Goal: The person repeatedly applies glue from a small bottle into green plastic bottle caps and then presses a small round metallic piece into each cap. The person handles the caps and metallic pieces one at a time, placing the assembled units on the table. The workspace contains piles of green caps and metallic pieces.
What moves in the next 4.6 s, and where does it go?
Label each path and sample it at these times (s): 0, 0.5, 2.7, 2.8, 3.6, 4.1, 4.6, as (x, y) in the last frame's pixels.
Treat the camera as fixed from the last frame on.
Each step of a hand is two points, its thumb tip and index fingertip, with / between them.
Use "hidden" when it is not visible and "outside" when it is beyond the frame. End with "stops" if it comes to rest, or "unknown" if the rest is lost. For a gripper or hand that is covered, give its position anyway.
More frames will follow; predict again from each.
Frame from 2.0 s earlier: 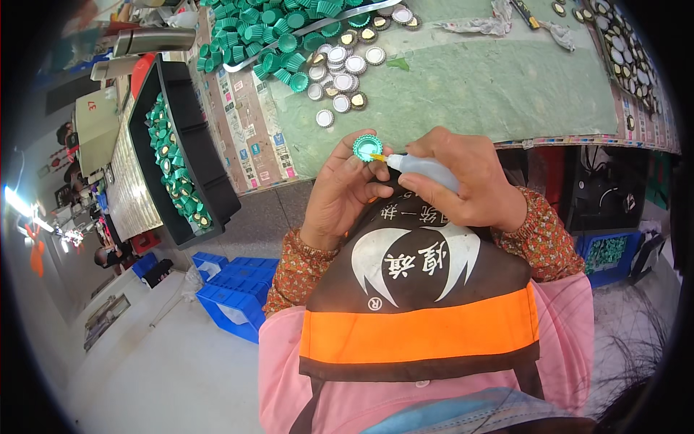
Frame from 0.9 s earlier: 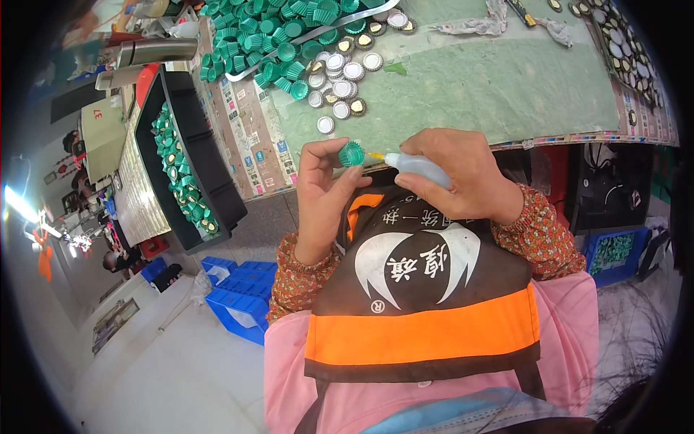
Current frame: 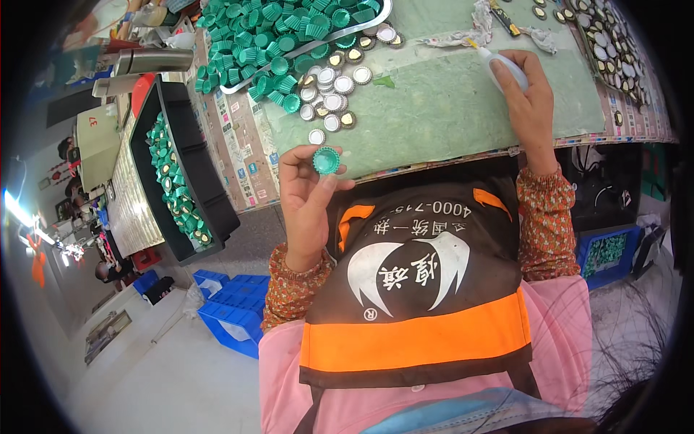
green fluted plastic cap: (326, 161) (325, 157) (360, 170) (361, 170) (370, 171) (353, 171) hidden
round brown and gold metallic piece: (397, 41) (397, 41) (366, 172) (367, 172) (369, 176) (354, 173) hidden
left hand: (330, 176)/(316, 146) (328, 171)/(315, 142) (356, 179)/(365, 150) (359, 180)/(366, 150) (367, 178)/(368, 162) (350, 172)/(352, 160) (171, 210)/(170, 197)
right hand: (497, 64)/(501, 58) (417, 54)/(420, 33) (382, 183)/(374, 159) (380, 185)/(375, 162) (381, 181)/(390, 173) (406, 138)/(411, 129) (505, 70)/(505, 39)

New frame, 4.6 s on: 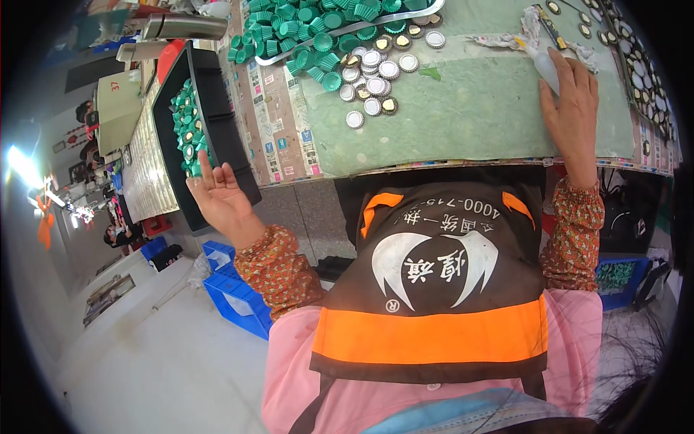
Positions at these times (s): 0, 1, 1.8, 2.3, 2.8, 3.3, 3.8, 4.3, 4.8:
small glue bottle with yellow nozzle: (545, 67) (442, 109) (457, 130) (457, 178) (450, 187) (468, 163) (532, 91) (545, 77) (552, 79)
green fluted plastic cap: (332, 81) (423, 146) (389, 134) (397, 144) (400, 151) (392, 151) (375, 146) (354, 130) (361, 126)
left hand: (192, 178)/(192, 165) (408, 162)/(407, 138) (376, 139)/(395, 112) (396, 159)/(400, 125) (403, 165)/(400, 132) (390, 162)/(394, 145) (383, 160)/(369, 133) (365, 144)/(348, 114) (364, 142)/(359, 107)
right hand: (548, 80)/(551, 50) (423, 128)/(426, 112) (446, 147)/(448, 116) (441, 186)/(448, 160) (435, 193)/(448, 173) (453, 173)/(460, 148) (522, 96)/(526, 78) (538, 79)/(545, 65) (452, 53)/(441, 41)

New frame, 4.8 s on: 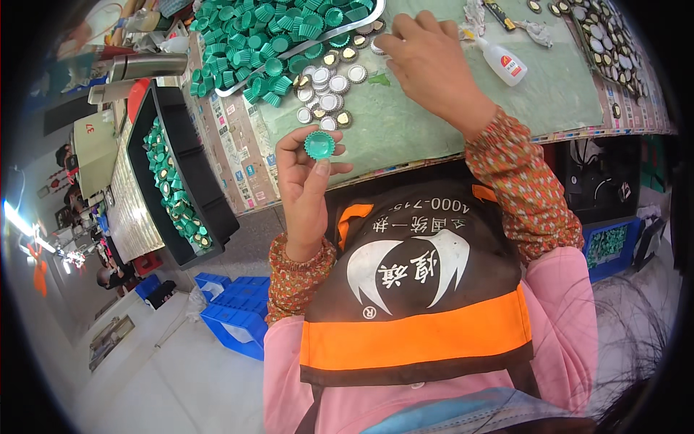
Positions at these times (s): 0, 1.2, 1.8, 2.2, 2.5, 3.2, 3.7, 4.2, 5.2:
green fluted plastic cap: (319, 144) (336, 154) (345, 156) (353, 158) (357, 161) (364, 168) (369, 169) (363, 171) hidden
round brown and gold metallic piece: (378, 46) (416, 94) (419, 101) (391, 140) (368, 163) (370, 170) (369, 174) (365, 175) hidden
left hand: (322, 159)/(313, 126) (329, 166)/(336, 133) (333, 166)/(349, 139) (342, 169)/(353, 138) (353, 173)/(356, 141) (366, 182)/(368, 150) (364, 174)/(367, 158) (361, 176)/(362, 162) (173, 206)/(175, 184)
right hand: (400, 56)/(388, 46) (443, 90)/(431, 79) (432, 109)/(425, 91) (407, 152)/(402, 128) (384, 176)/(375, 151) (384, 188)/(379, 163) (384, 181)/(386, 162) (374, 170)/(378, 172) (490, 58)/(497, 41)

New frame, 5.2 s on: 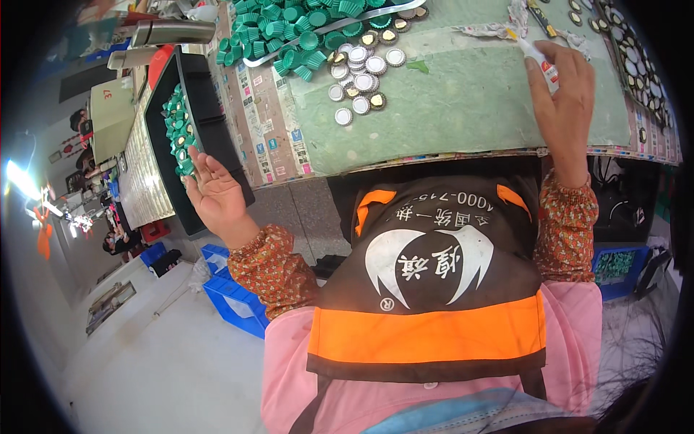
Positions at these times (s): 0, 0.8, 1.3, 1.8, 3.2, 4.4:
small glue bottle with yellow nozzle: (542, 67) (485, 83) (430, 113) (453, 119) (445, 170) (536, 66)
green fluted plastic cap: (303, 73) (320, 93) (408, 137) (374, 134) (389, 146) (363, 126)
left hand: (188, 174)/(192, 152) (319, 95)/(317, 83) (402, 153)/(402, 121) (361, 143)/(379, 116) (372, 149)/(396, 131) (365, 145)/(353, 111)
right hand: (531, 60)/(539, 44) (472, 96)/(469, 65) (415, 132)/(419, 111) (438, 131)/(441, 103) (425, 176)/(438, 154) (535, 67)/(539, 48)

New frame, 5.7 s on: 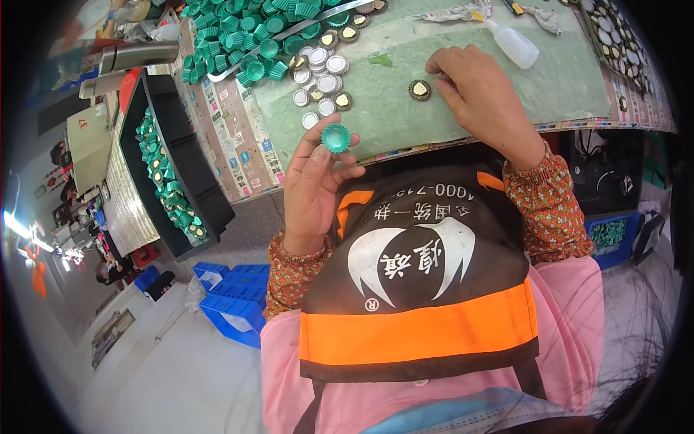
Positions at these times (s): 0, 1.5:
green fluted plastic cap: (336, 138) (359, 156)
round brown and gold metallic piece: (420, 90) (365, 155)
left hand: (321, 148)/(332, 117) (346, 154)/(369, 135)
right hand: (442, 80)/(436, 68) (383, 172)/(375, 147)

